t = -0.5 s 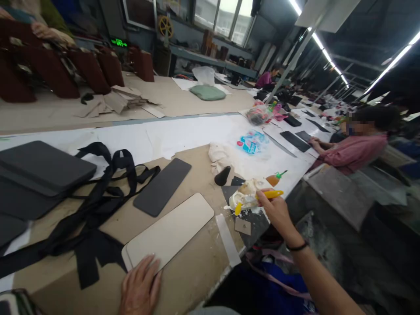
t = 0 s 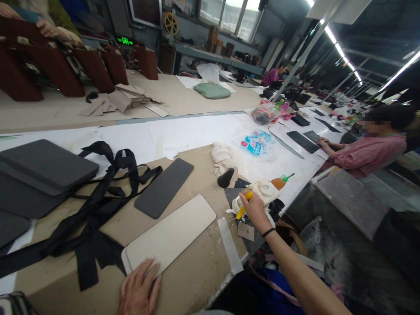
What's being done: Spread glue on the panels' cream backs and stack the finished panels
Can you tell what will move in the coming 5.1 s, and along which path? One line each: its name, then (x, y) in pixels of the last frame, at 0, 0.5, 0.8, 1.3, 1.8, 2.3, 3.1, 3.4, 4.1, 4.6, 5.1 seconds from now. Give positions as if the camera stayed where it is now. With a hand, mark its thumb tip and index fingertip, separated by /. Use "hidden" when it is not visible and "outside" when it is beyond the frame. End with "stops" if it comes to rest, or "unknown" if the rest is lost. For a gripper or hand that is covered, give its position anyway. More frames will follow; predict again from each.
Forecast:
yellow-handled glue brush: (245, 203) (246, 200) (250, 200) (247, 200) (243, 206) (247, 200) (183, 217) (212, 200) (176, 231) (134, 268) (209, 202)
left hand: (156, 278)/(159, 264) (156, 278)/(158, 265) (156, 278)/(158, 265) (156, 278)/(159, 265) (155, 278)/(158, 266) (142, 288)/(143, 279) stops
right hand: (241, 192)/(242, 197) (243, 193)/(244, 197) (247, 193)/(247, 197) (244, 197)/(244, 198) (237, 206)/(239, 203) (239, 199)/(244, 198) (178, 216)/(183, 215) (207, 199)/(211, 199) (173, 232)/(171, 227) (133, 268)/(127, 265) (205, 203)/(207, 201)

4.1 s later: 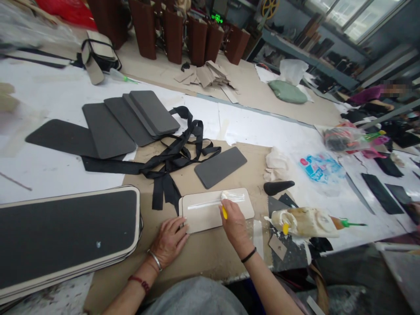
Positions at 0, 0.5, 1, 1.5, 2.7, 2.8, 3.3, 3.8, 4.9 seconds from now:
yellow-handled glue brush: (224, 208) (195, 217) (259, 201) (235, 223) (205, 220) (227, 216) (251, 223) (217, 236) (245, 225)
right hand: (222, 208)/(220, 203) (195, 217)/(191, 212) (257, 200)/(255, 198) (233, 224)/(229, 219) (209, 220)/(207, 216) (227, 216)/(225, 212) (248, 225)/(247, 219) (212, 237)/(209, 231) (241, 225)/(239, 220)

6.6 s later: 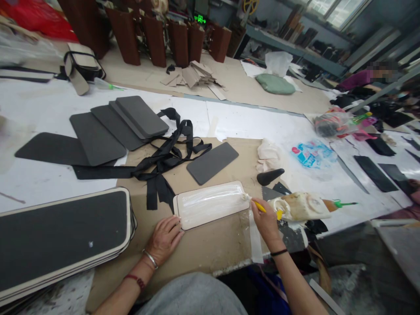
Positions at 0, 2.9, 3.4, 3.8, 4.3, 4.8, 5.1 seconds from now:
yellow-handled glue brush: (255, 203) hidden hidden hidden (254, 212) (245, 197) (244, 196)
dark gray foam sheet: hidden hidden hidden hidden (210, 218) (210, 205) (209, 205)

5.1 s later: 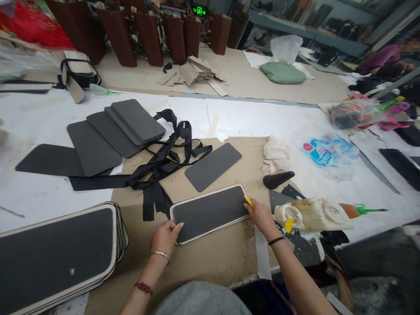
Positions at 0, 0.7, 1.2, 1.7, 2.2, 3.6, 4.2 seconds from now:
left hand: (181, 223)/(174, 234) (182, 223)/(176, 234) (183, 223)/(175, 235) (182, 223)/(175, 235) (183, 222)/(175, 233) (174, 225)/(172, 227) (183, 219)/(180, 217)

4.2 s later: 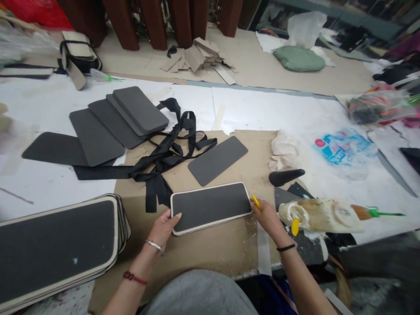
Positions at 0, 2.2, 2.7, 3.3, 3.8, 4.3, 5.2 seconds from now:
yellow-handled glue brush: (257, 203) (171, 230) (236, 217) (196, 201) (237, 192) (241, 200) (185, 214)
cream rounded panel: (211, 207) (27, 256) stops
dark gray foam sheet: (211, 207) (27, 255) stops
left hand: (185, 213)/(182, 210) outside (183, 236)/(183, 222) (183, 233)/(185, 223) (181, 232)/(184, 223) (180, 232)/(185, 223) (180, 233)/(183, 227)
right hand: (252, 203)/(250, 200) (148, 224)/(163, 229) (240, 197)/(233, 203) (196, 195)/(198, 196) (236, 187)/(237, 189) (238, 199)/(235, 196) (185, 214)/(181, 214)

